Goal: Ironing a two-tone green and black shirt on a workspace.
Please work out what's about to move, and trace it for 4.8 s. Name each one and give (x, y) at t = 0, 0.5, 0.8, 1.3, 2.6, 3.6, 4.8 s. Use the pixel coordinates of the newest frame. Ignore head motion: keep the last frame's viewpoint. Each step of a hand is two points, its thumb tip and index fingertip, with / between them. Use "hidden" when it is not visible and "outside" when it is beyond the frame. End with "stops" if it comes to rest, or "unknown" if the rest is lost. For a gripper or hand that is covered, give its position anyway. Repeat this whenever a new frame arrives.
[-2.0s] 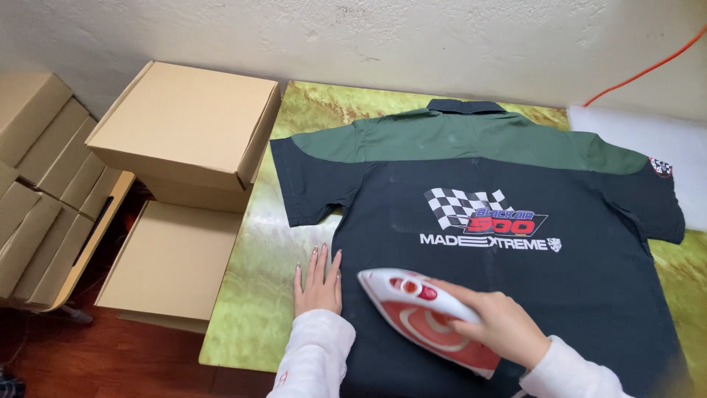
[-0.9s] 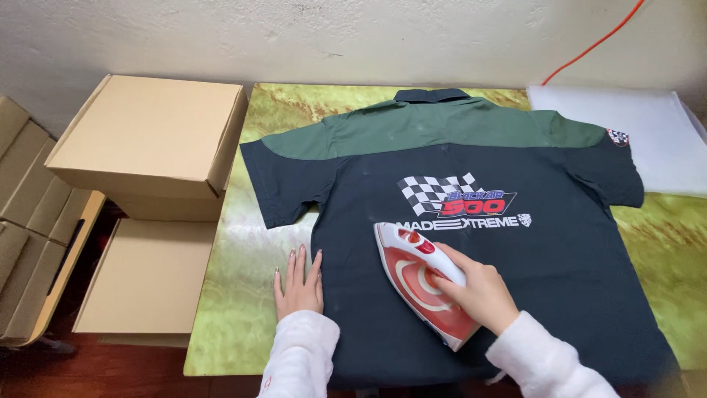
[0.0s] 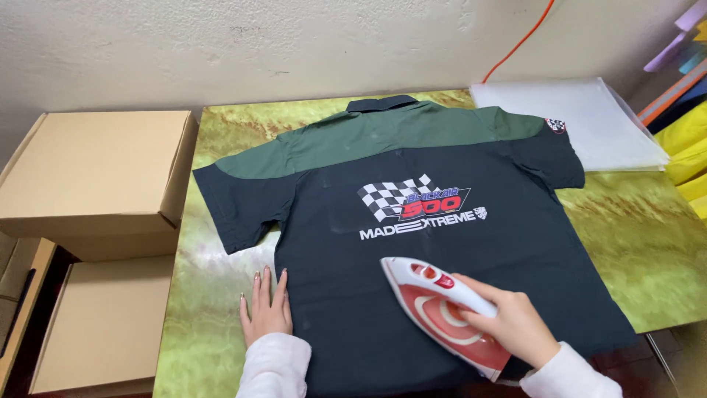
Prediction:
red and white steam iron: (446, 314) (525, 276) (518, 281) (534, 263) (565, 256) (559, 275) (496, 272)
left hand: (287, 298)/(284, 273) (285, 301)/(284, 276) (371, 276)/(358, 251) (354, 277)/(336, 250) (314, 279)/(292, 257) (412, 252)/(398, 228) (433, 255)/(422, 231)
right hand: (468, 319)/(460, 281) (535, 275)/(550, 254) (534, 285)/(533, 254) (547, 252)/(552, 237) (581, 245)/(579, 233) (573, 275)/(570, 247) (517, 284)/(508, 250)

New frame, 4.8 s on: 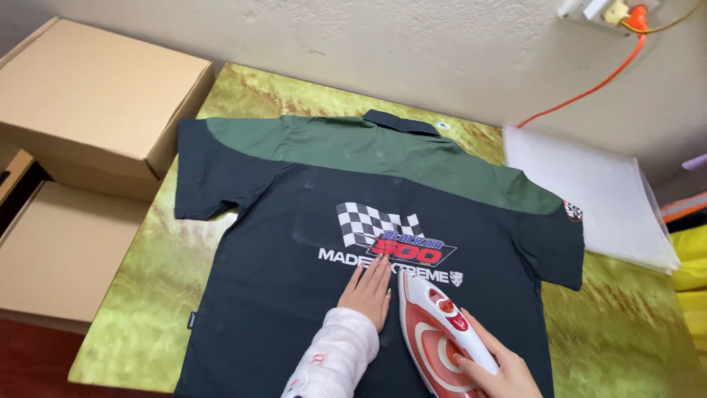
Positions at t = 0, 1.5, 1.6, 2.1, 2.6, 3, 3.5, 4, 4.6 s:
red and white steam iron: (444, 337) (469, 327) (477, 327) (480, 320) (482, 328) (487, 308) (487, 306) (489, 286) (497, 271)
right hand: (460, 359)/(465, 318) (487, 321)/(492, 293) (496, 307)/(501, 289) (499, 302)/(515, 282) (499, 335)/(495, 283) (508, 293)/(517, 267) (491, 312)/(500, 264) (503, 287)/(510, 255) (521, 271)/(519, 254)

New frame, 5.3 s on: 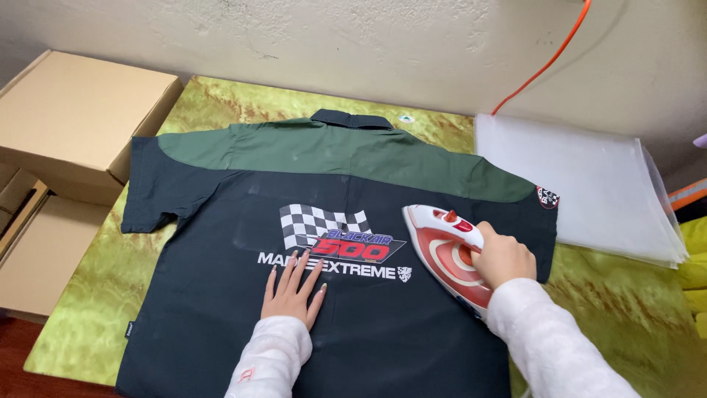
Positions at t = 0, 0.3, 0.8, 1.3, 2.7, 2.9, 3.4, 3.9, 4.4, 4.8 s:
red and white steam iron: (449, 254) (451, 256) (448, 251) (439, 275) (412, 254) (412, 244) (405, 242) (400, 222) (396, 236) (398, 224)
left hand: (322, 291)/(319, 262) (306, 286)/(297, 258) (290, 279)/(273, 260) (290, 279)/(272, 258) (285, 279)/(265, 258) stops
right hand: (475, 252)/(481, 242) (474, 252)/(478, 240) (474, 250)/(479, 238) (477, 271)/(467, 252) (444, 245)/(437, 227) (442, 235)/(439, 218) (435, 234)/(429, 216) (425, 217)/(426, 201) (429, 227)/(422, 209) (424, 219)/(425, 202)

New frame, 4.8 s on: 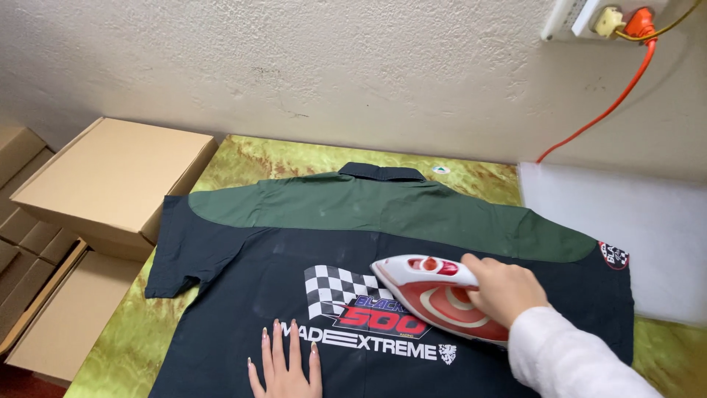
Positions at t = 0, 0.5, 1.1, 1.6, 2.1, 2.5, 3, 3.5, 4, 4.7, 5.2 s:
red and white steam iron: (440, 294) (431, 276) (422, 274) (417, 267) (406, 267) (429, 317) (478, 368) (495, 357) (496, 374) outside (491, 336)
left hand: (314, 355)/(294, 327) (312, 352)/(291, 327) (312, 351)/(292, 327) (310, 352)/(290, 326) (308, 353)/(285, 325) (308, 354)/(285, 326) (310, 356)/(286, 329) (333, 365)/(294, 336) outside/(394, 362) outside/(394, 354) outside/(393, 352)
right hand: (471, 289)/(471, 270) (457, 270)/(460, 258) (455, 264)/(455, 253) (448, 255)/(448, 245) (438, 261)/(439, 248) (462, 305)/(450, 292) (477, 362)/(493, 364) (497, 322)/(494, 344) (494, 340)/(487, 358) (502, 380)/outside (493, 307)/(486, 320)

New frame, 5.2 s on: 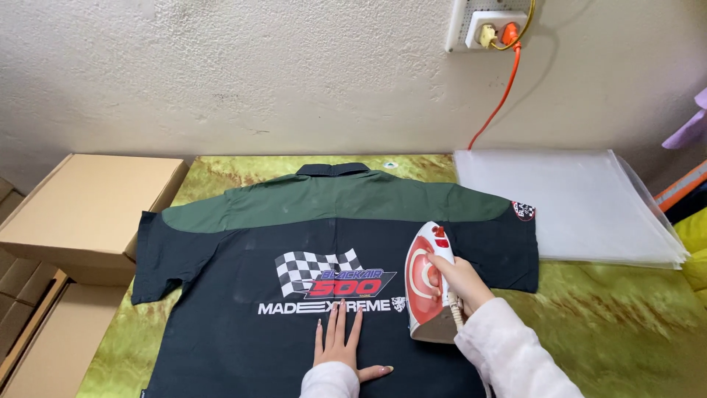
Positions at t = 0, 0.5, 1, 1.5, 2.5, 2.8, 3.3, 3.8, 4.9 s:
red and white steam iron: (433, 282) (449, 355) (446, 311) (442, 289) (456, 352) (457, 323) (449, 300) (443, 352) (422, 250)
left hand: (392, 370)/(359, 312) (393, 375)/(361, 314) (392, 368)/(359, 313) (392, 366)/(357, 311) (389, 351)/(355, 315) (384, 346)/(363, 315) (383, 349)/(371, 318) (383, 352)/(371, 321) (392, 329)/(391, 319)
right hand: (432, 258)/(429, 271) (448, 341)/(447, 354) (447, 285)/(447, 304) (440, 259)/(439, 271) (454, 333)/(452, 347) (455, 294)/(451, 309) (449, 272)/(445, 284) (443, 346)/(436, 349) (422, 230)/(425, 244)

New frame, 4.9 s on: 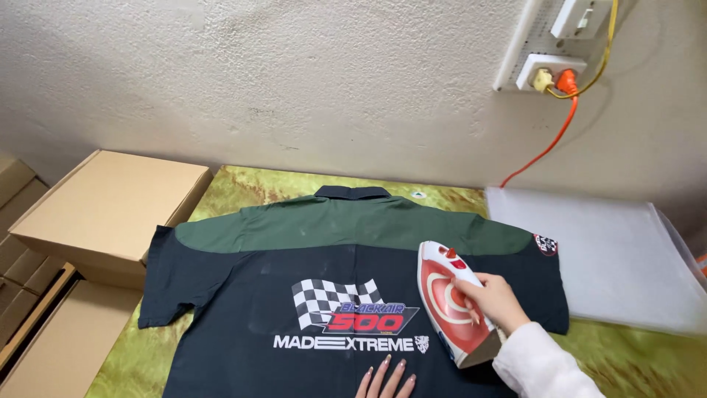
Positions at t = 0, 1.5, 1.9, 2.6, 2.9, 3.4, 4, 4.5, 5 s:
red and white steam iron: (455, 303) (416, 247) (404, 228) (405, 220) (396, 232) (358, 208) (365, 214) (401, 264) (438, 266)
left hand: (412, 380)/(413, 370) (371, 263)/(351, 237) (372, 263)/(345, 234) (370, 261)/(341, 235) (343, 254)/(313, 238) (349, 261)/(314, 238) (346, 263)/(305, 241) (344, 265)/(306, 243) (341, 272)/(304, 247)
right hand: (458, 281)/(459, 296) (418, 234)/(432, 228) (401, 208)/(423, 211) (402, 195)/(427, 208) (398, 219)/(416, 213) (359, 195)/(378, 187) (365, 200)/(386, 192) (419, 265)/(416, 252) (460, 268)/(457, 252)

